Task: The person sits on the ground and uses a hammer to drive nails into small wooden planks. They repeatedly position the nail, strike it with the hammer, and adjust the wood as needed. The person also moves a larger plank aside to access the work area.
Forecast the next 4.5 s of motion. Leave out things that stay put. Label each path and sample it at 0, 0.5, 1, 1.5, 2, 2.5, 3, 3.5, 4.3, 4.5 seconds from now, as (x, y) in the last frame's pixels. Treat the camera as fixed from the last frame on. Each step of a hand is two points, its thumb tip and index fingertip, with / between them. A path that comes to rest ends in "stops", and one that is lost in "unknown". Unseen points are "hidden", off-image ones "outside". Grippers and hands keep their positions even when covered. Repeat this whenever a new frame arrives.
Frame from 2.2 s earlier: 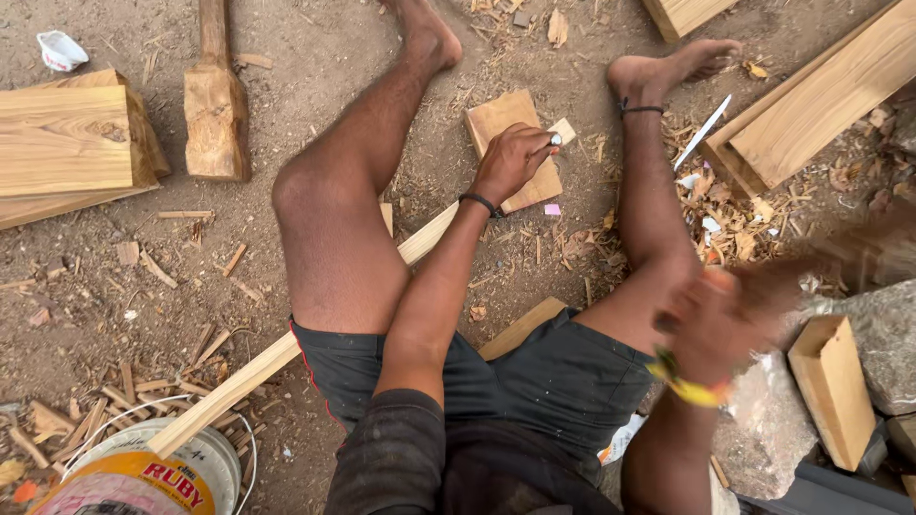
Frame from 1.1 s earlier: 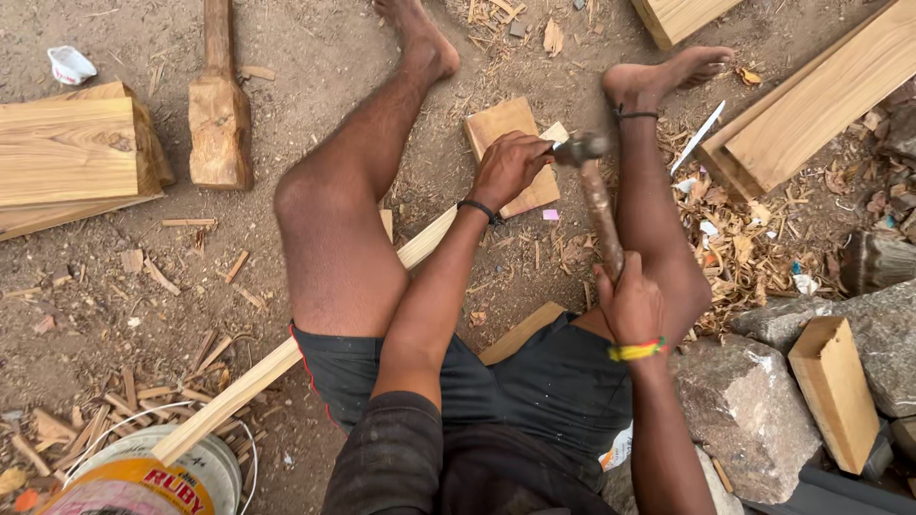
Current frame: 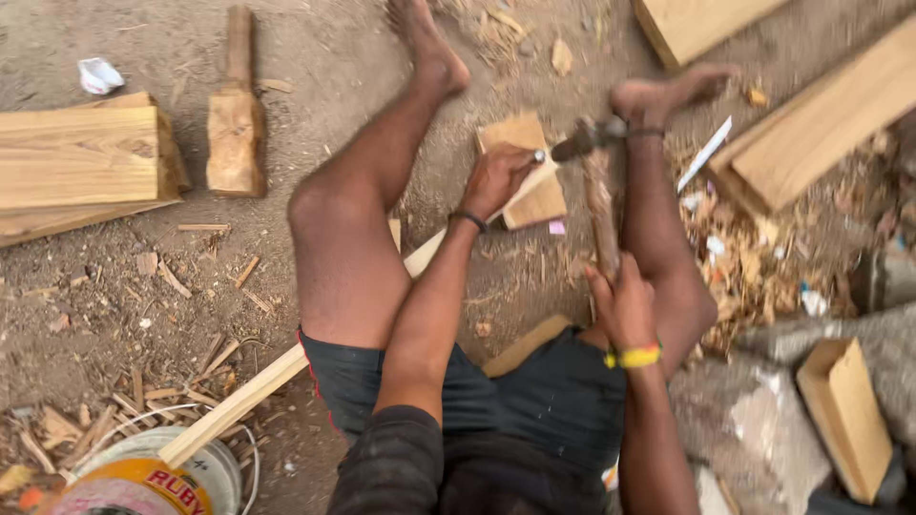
metal hammer with wooden handle: (600, 203) (845, 312) (601, 204) (842, 289) (605, 211) (826, 266) (578, 203) (801, 207) (629, 224) (774, 209)
right hand: (592, 268)/(614, 261) (766, 309)/(771, 295) (596, 271)/(614, 266) (746, 295)/(755, 289) (594, 278)/(615, 276) (726, 295)/(735, 285) (586, 266)/(609, 265) (691, 274)/(704, 272) (614, 294)/(632, 291) (676, 280)/(690, 279)

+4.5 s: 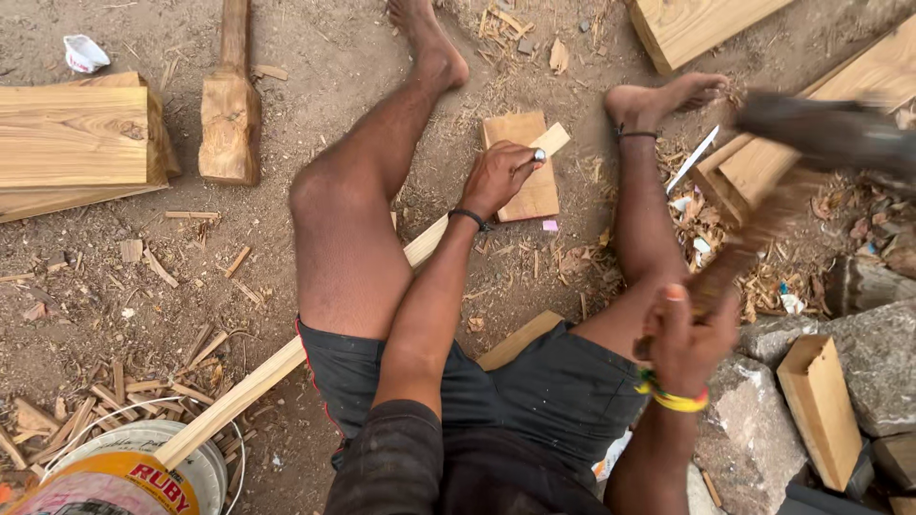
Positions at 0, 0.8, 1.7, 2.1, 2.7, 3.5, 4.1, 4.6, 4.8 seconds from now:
metal hammer with wooden handle: (773, 217) (606, 216) (578, 210) (783, 218) (619, 209) (675, 199) (785, 219) (626, 177) (595, 210)
left hand: (539, 165)/(537, 159) (525, 161)/(527, 156) (524, 165)/(528, 154) (533, 162)/(534, 154) (539, 164)/(542, 155) (537, 170)/(539, 163) (523, 156)/(522, 149) stops
right hand: (676, 282)/(688, 282) (594, 282)/(610, 280) (576, 276)/(597, 271) (685, 275)/(698, 273) (601, 270)/(623, 267) (632, 270)/(656, 267) (692, 277)/(697, 279) (610, 253)/(635, 245) (582, 272)/(600, 270)

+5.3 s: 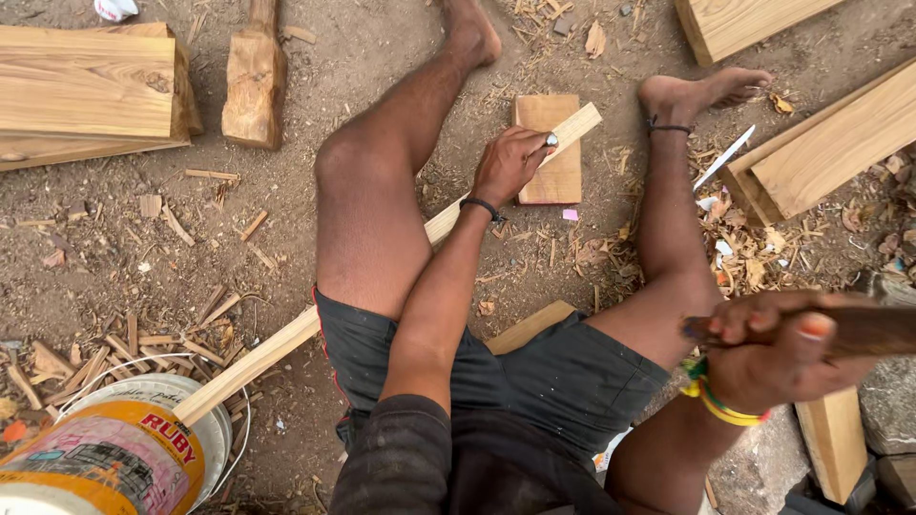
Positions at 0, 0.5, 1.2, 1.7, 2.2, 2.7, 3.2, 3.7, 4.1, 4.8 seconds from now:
metal hammer with wooden handle: (866, 329) (612, 204) (839, 290) (590, 233) (572, 249) (561, 258) (584, 254) (648, 225) (837, 292) (679, 200)
small metal chisel: (547, 143) (553, 145) (553, 150) (545, 155) (524, 150) (537, 142) (539, 138) (540, 141) (548, 144) (555, 145)
left hand: (549, 149)/(551, 139) (546, 151)/(548, 143) (556, 158)/(557, 149) (547, 162)/(546, 153) (529, 160)/(528, 151) (545, 149)/(544, 142) (547, 147)/(546, 139) (546, 150)/(547, 140) (552, 151)/(552, 140) (555, 150)/(558, 140)
right hand: (806, 323)/(809, 306) (598, 266)/(617, 262) (725, 282)/(723, 279) (575, 285)/(581, 290) (554, 287)/(556, 284) (544, 290)/(550, 292) (560, 296)/(566, 294) (596, 288)/(612, 291) (721, 284)/(761, 280) (617, 274)/(637, 270)

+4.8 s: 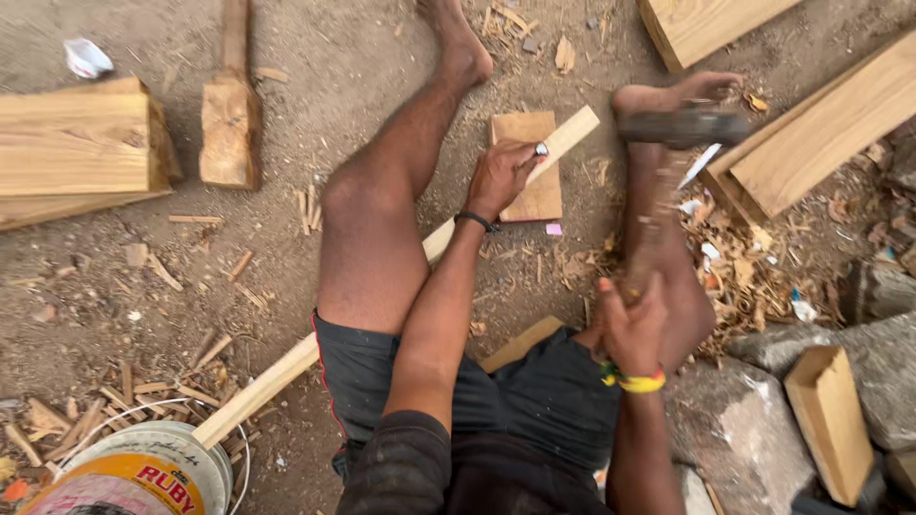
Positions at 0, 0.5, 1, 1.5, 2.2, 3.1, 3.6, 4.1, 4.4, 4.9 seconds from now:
metal hammer with wooden handle: (661, 200) (802, 287) (651, 203) (797, 262) (754, 225) (788, 257) (607, 199) (786, 258) (649, 165) (726, 174)
right hand: (606, 277)/(625, 272) (704, 271)/(727, 269) (612, 279)/(630, 276) (694, 261)/(729, 262) (647, 269)/(671, 264) (850, 261)/(794, 248) (589, 235)/(606, 233) (852, 259)/(806, 241) (620, 220)/(629, 208) (663, 226)/(671, 223)

